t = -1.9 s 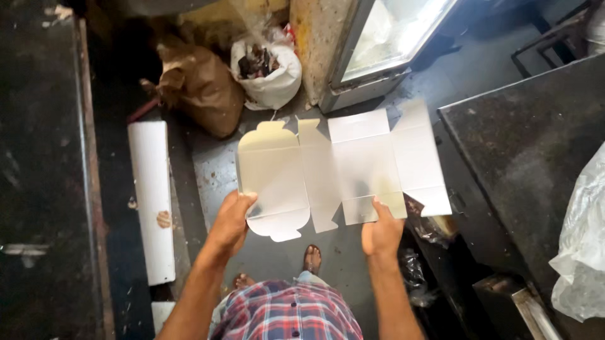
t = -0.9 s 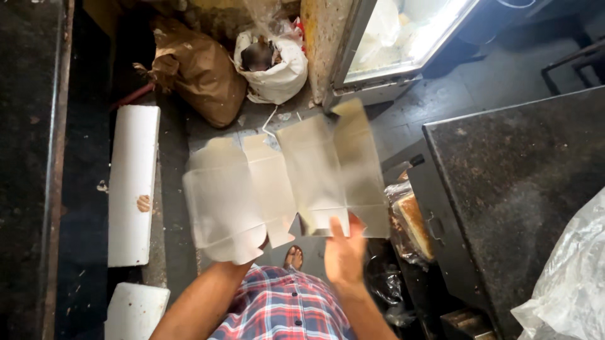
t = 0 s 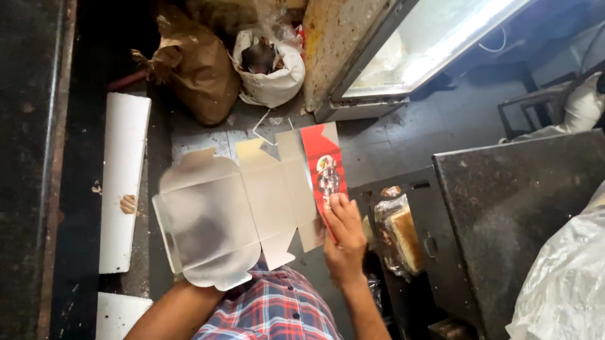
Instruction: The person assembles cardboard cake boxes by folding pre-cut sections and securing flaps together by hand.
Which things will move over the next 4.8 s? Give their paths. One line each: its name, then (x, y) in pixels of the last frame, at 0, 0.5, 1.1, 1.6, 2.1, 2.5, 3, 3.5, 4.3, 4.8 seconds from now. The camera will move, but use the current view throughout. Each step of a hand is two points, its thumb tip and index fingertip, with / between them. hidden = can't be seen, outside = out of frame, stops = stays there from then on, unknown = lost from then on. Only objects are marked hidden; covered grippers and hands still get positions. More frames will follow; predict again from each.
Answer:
red and silver cardboard cake box: (265, 203) (256, 187) (262, 198) (250, 198) (250, 169) (256, 163) (286, 152) (236, 150) (271, 154) (307, 180)
left hand: (221, 199)/(265, 191) (216, 183)/(263, 176) (206, 178)/(256, 168) (205, 175)/(253, 162) (230, 186)/(275, 172) (224, 201)/(268, 168) (280, 169)/(286, 172) (263, 181)/(270, 180) (274, 191)/(281, 189) (286, 208)/(295, 198)
right hand: (335, 221)/(330, 204) (358, 217)/(362, 203) (357, 207)/(355, 187) (346, 220)/(340, 213) (343, 199)/(349, 177) (345, 199)/(365, 171) (333, 227)/(337, 220) (324, 219)/(327, 226) (290, 228)/(319, 189) (343, 194)/(347, 183)

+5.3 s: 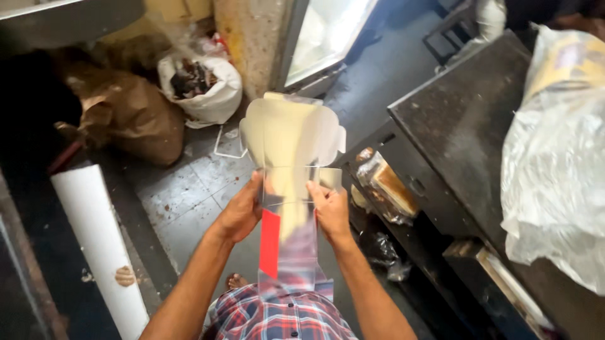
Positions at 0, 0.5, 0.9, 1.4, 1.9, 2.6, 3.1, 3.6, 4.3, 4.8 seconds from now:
red and silver cardboard cake box: (290, 189) (292, 186) (305, 188) (314, 195) (308, 191) (280, 198) (247, 200) (177, 229) (172, 212) (159, 184)
left hand: (258, 173)/(282, 171) (272, 174)/(284, 182) (286, 164)/(300, 166) (289, 149)/(303, 138) (294, 151)/(296, 156) (266, 168)/(266, 156) (212, 187)/(225, 172) (136, 221)/(146, 221) (95, 208)/(119, 197) (168, 238)/(167, 245)
right hand: (310, 183)/(303, 191) (346, 179)/(321, 179) (325, 181)/(321, 183) (325, 182)/(319, 183) (355, 168)/(337, 156) (281, 179)/(287, 136) (258, 158)/(256, 159) (190, 198)/(188, 177) (188, 155)/(197, 167) (181, 124)/(167, 138)

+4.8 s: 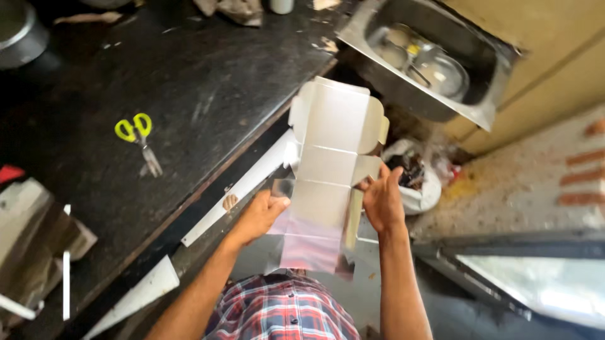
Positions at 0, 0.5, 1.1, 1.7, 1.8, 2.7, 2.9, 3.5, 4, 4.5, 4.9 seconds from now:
red and silver cardboard cake box: (326, 175) (286, 185) (237, 260) (79, 223) (82, 228) outside outside outside outside stops
red and silver cardboard cake box: (36, 246) (36, 246) (36, 246) (36, 246) (36, 246) (36, 246) (36, 246) (36, 246) outside outside outside
left hand: (286, 204)/(281, 203) (251, 218)/(249, 209) (129, 258)/(158, 250) outside outside outside outside outside outside outside outside
right hand: (391, 168)/(370, 159) (316, 199)/(313, 191) (231, 211)/(218, 207) (116, 219)/(107, 204) (102, 223)/(93, 211) outside outside outside outside outside outside

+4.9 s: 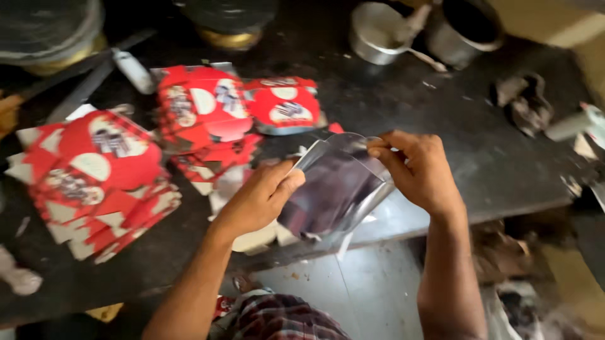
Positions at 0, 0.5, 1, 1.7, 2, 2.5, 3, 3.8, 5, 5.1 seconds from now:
red and silver cardboard cake box: (336, 187) (520, 284) outside (557, 324) (555, 334) outside outside outside outside outside
left hand: (302, 178)/(300, 177) (556, 257)/(534, 230) outside outside outside outside outside outside outside outside
right hand: (374, 149)/(374, 141) outside outside outside outside outside outside outside outside outside

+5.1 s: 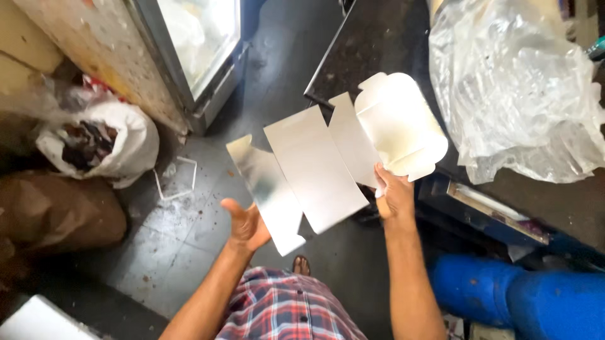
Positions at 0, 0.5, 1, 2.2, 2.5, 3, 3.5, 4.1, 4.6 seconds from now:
red and silver cardboard cake box: (336, 159) (304, 181) (353, 176) (292, 125) (278, 131) (260, 119) (256, 141) (302, 125) (296, 134)
left hand: (231, 202)/(286, 189) (292, 186)/(304, 182) (294, 180)/(297, 178) (284, 197)/(274, 183) (301, 199)/(292, 191) (281, 208)/(291, 195) (273, 205)/(267, 185) (250, 189)/(288, 180) (227, 188)/(269, 174)
right hand: (379, 168)/(385, 159) (331, 204)/(339, 184) (365, 197)/(365, 188) (341, 206)/(330, 185) (330, 198)/(334, 180) (305, 250)/(296, 200) (357, 171)/(329, 162) (336, 173)/(343, 153) (338, 178)/(346, 154)

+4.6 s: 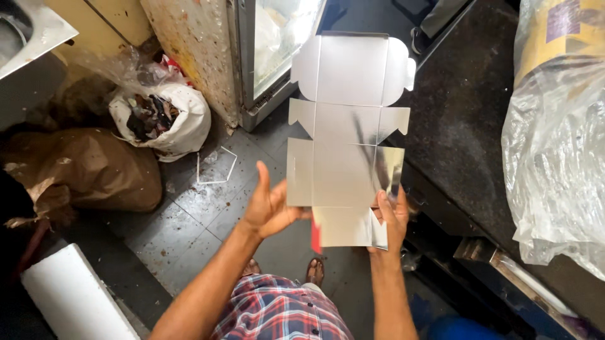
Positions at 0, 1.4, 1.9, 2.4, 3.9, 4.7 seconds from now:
red and silver cardboard cake box: (350, 140) (347, 193) (349, 195) (342, 202) (347, 191) (318, 175)
left hand: (280, 177)/(317, 173) (288, 159)/(343, 163) (340, 174)/(344, 184) (299, 144)/(340, 144) (330, 146)/(336, 134) (281, 139)/(281, 135)
right hand: (381, 190)/(392, 169) (379, 180)/(373, 175) (407, 192)/(385, 185) (364, 192)/(360, 193) (358, 214)/(372, 175) (342, 193)/(340, 183)

